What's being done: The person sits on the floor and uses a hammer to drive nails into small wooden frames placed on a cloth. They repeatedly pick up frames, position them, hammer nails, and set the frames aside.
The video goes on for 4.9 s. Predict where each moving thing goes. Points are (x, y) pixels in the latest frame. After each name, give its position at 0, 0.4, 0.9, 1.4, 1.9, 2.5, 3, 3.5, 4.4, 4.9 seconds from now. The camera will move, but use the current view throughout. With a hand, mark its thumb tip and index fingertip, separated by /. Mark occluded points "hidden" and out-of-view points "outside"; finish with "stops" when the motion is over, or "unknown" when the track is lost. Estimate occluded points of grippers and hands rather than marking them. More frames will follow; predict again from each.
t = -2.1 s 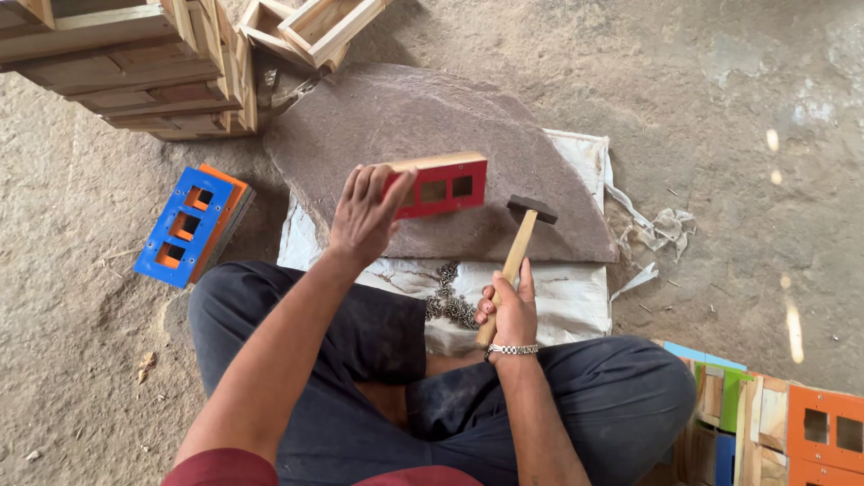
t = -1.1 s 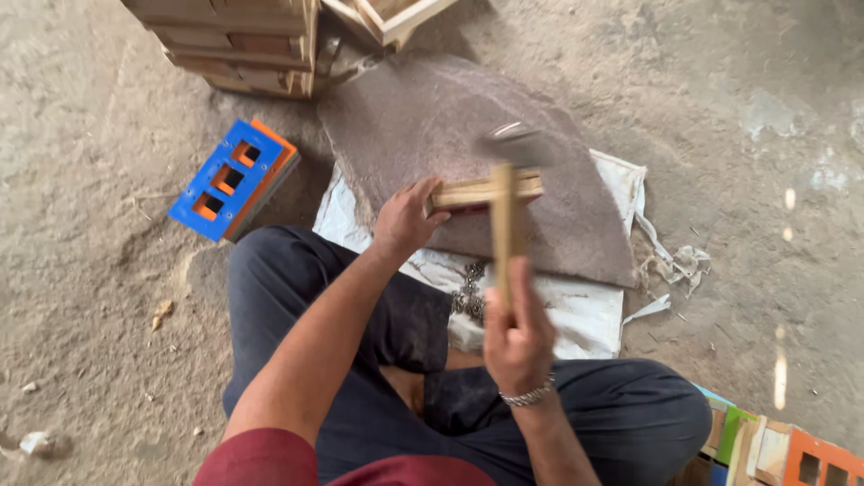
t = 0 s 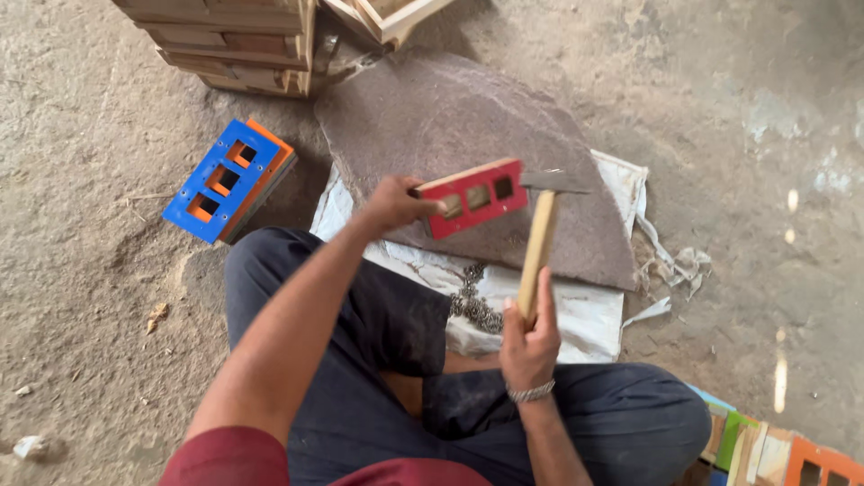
wooden-handled hammer: (539, 243) (546, 270) (544, 270) (545, 270) (545, 272) (515, 244) (487, 227) (474, 210) (500, 185) (477, 199)
wooden box with red three-hole plate: (473, 197) (464, 190) (464, 190) (464, 190) (464, 190) (461, 186) (463, 178) stops
left hand: (444, 205)/(433, 192) (473, 288)/(474, 285) (479, 313)/(475, 310) (490, 258)/(480, 256) (422, 169)/(431, 161) (430, 173)/(429, 175) (430, 170)/(428, 172) (433, 169)/(423, 131) (425, 169)/(410, 124) (415, 169)/(412, 136)
right hand: (513, 296)/(551, 262) (524, 295)/(556, 271) (522, 293)/(553, 271) (523, 293)/(554, 271) (522, 295)/(553, 273) (495, 295)/(526, 266) (478, 288)/(499, 251) (471, 266)/(487, 225) (499, 259)/(524, 218) (470, 259)/(487, 222)

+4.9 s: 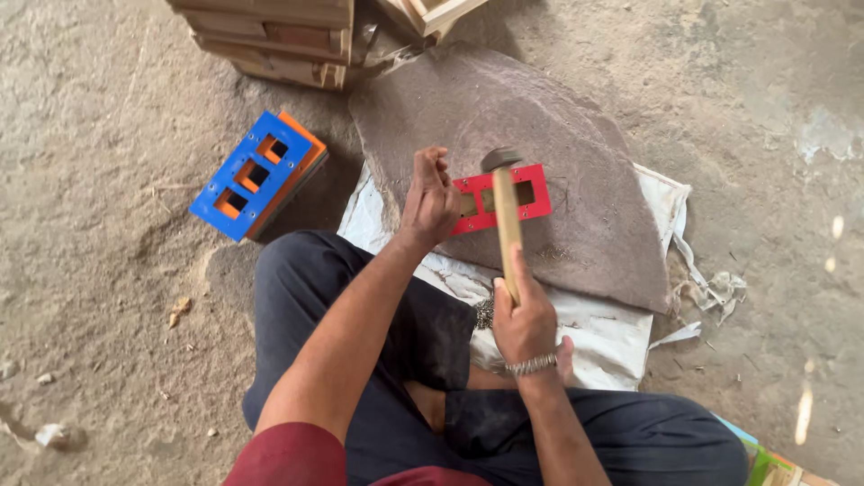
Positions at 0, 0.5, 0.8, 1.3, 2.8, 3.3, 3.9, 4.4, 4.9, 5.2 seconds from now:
wooden-handled hammer: (509, 224) (528, 220) (520, 248) (539, 299) (539, 300) (521, 278) (521, 291) (528, 289) (555, 264) (536, 252)
wooden box with red three-hole plate: (494, 200) (493, 199) (493, 199) (465, 203) hidden hidden hidden hidden hidden hidden
open rectangular wooden frame: (440, 11) (440, 11) (440, 11) (440, 11) (440, 11) outside (484, 112) (452, 191) (479, 195) (476, 194)
left hand: (443, 186)/(444, 153) (445, 183)/(444, 150) (450, 183)/(447, 151) (449, 241)/(444, 193) (718, 357)/(734, 344) (429, 43)/(435, 7) (443, 143)/(447, 133) (447, 176)/(441, 160) (457, 205)/(465, 193) (457, 202)/(465, 191)
right hand: (496, 286)/(517, 250) (500, 285)/(526, 251) (505, 311)/(530, 274) (523, 322)/(542, 304) (516, 329)/(535, 303) (500, 308)/(520, 290) (506, 311)/(526, 291) (512, 314)/(532, 290) (527, 319)/(563, 287) (526, 305)/(561, 280)

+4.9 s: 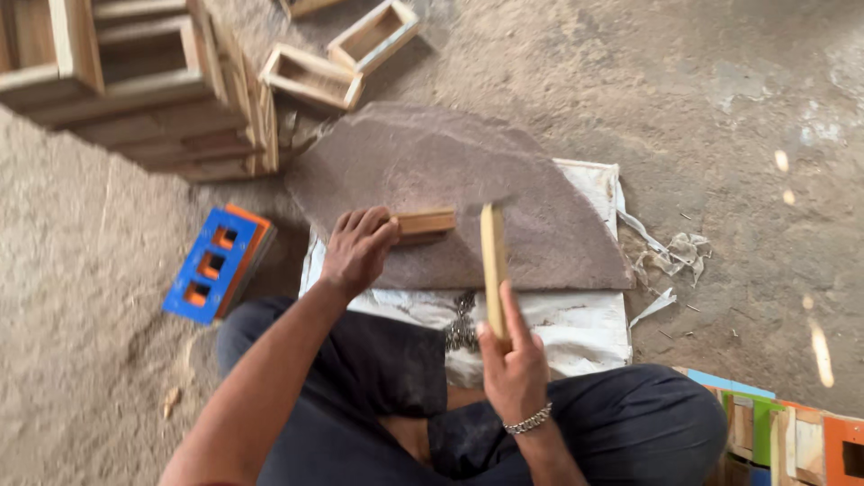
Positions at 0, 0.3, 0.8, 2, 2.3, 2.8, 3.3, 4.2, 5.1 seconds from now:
wooden-handled hammer: (494, 267) (471, 262) (444, 284) (501, 316) (509, 281) (450, 291) (492, 288) (499, 284) (490, 279)
open rectangular wooden frame: (409, 225) (403, 225) (390, 228) (412, 221) (420, 225) (418, 223) (380, 235) (382, 244) (380, 229)
blue three-hole plate: (209, 265) (209, 265) (209, 265) (209, 265) (209, 265) (209, 265) (209, 265) (209, 265) (256, 226)
left hand: (393, 239)/(395, 227) (393, 237)/(396, 225) (375, 249)/(337, 189) (423, 209)/(407, 189) (421, 227)/(406, 208) (422, 228)/(404, 207) (406, 226)/(407, 213) (412, 242)/(412, 214) (284, 255)/(260, 210)
right hand: (484, 326)/(509, 286) (481, 313)/(501, 280) (459, 344)/(473, 301) (485, 343)/(515, 309) (495, 357)/(531, 319) (466, 356)/(484, 317) (489, 340)/(515, 297) (487, 319)/(520, 282) (471, 321)/(509, 284)

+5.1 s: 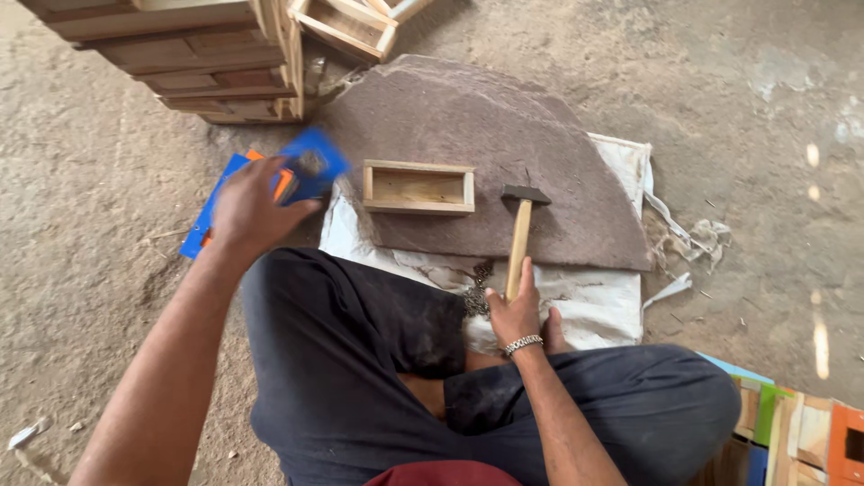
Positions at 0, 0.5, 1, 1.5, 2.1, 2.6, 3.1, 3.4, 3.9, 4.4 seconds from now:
wooden-handled hammer: (518, 250) (516, 248) (507, 252) (507, 252) (507, 252) (507, 252) (507, 252) (539, 254) stops
open rectangular wooden frame: (419, 188) (419, 188) (428, 196) stops
blue three-hole plate: (286, 175) (427, 186) (432, 192) stops
left hand: (312, 208)/(289, 159) (426, 211)/(409, 150) (405, 226)/(378, 187) (386, 235)/(380, 161) (387, 229)/(382, 163) (405, 224)/(391, 205) (458, 293)/(457, 282) (473, 311)/(478, 310) (474, 312)/(475, 313) (491, 288)/(487, 284)
right hand: (490, 290)/(531, 257) (497, 283)/(541, 248) (447, 231)/(493, 183) (479, 233)/(469, 155) (477, 223)/(467, 148) (458, 234)/(503, 166) (494, 297)/(542, 254) (531, 291)/(560, 263) (529, 286)/(535, 264) (525, 286)/(531, 264)

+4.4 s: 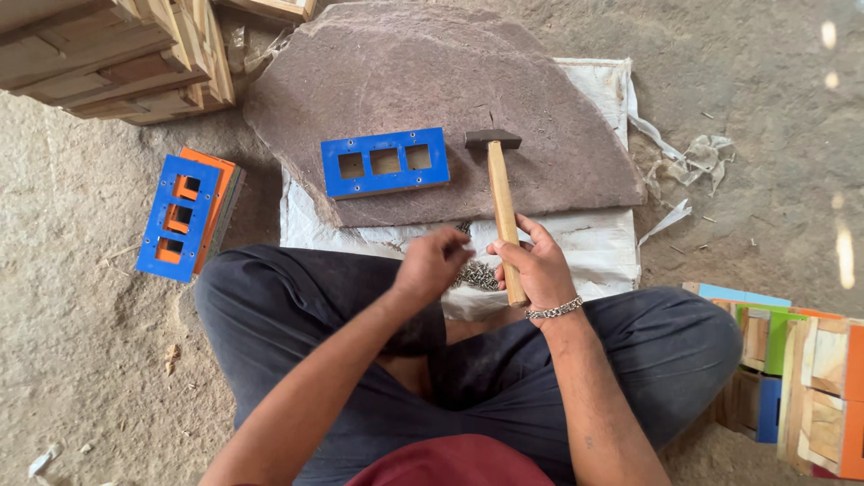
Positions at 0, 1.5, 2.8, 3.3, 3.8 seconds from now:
wooden-handled hammer: (502, 205) (458, 165) (439, 159) (410, 163) (479, 190)
left hand: (469, 248)/(465, 245) (414, 139)/(417, 132) (405, 138)/(387, 95) (397, 133)/(387, 107) (382, 165)/(366, 104)
right hand: (500, 243)/(507, 216) (473, 241)/(498, 193) (471, 232)/(485, 183) (464, 233)/(476, 183) (483, 244)/(511, 197)

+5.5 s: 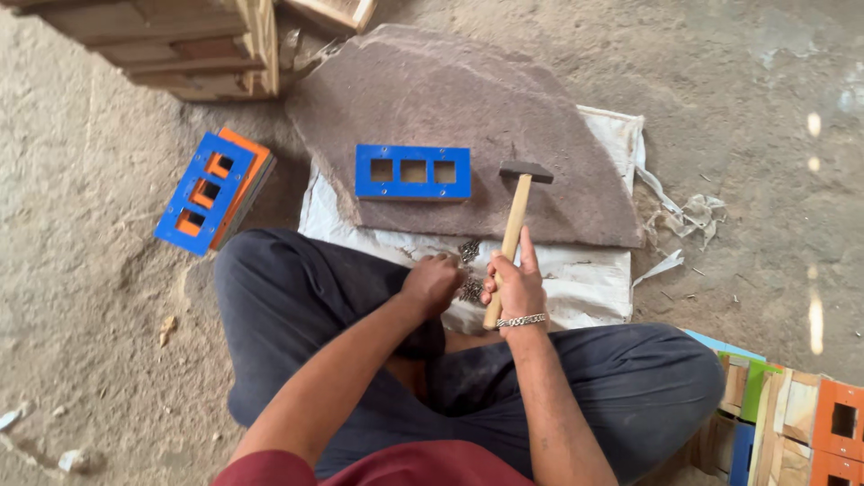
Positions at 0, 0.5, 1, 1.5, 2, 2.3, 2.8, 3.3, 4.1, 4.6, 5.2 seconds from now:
wooden-handled hammer: (513, 232) (516, 233) (519, 233) (507, 210) (444, 201) (430, 187) (428, 183) (439, 186) (453, 169) (468, 180) (491, 223)
left hand: (457, 289)/(456, 284) (453, 256)/(454, 253) (384, 144)/(388, 136) (391, 151)/(396, 148) (388, 152)/(392, 136) (388, 151)/(376, 115) (388, 152)/(368, 112) (376, 147)/(367, 127) (376, 141)/(359, 129) (373, 141)/(353, 129) (387, 148)/(367, 121)
right hand: (495, 256)/(523, 227) (497, 256)/(525, 227) (502, 261)/(530, 228) (484, 261)/(518, 218) (446, 260)/(457, 210) (438, 246)/(444, 199) (438, 242)/(444, 196) (445, 249)/(453, 201) (438, 237)/(451, 195) (460, 253)/(478, 209) (483, 279)/(503, 234)

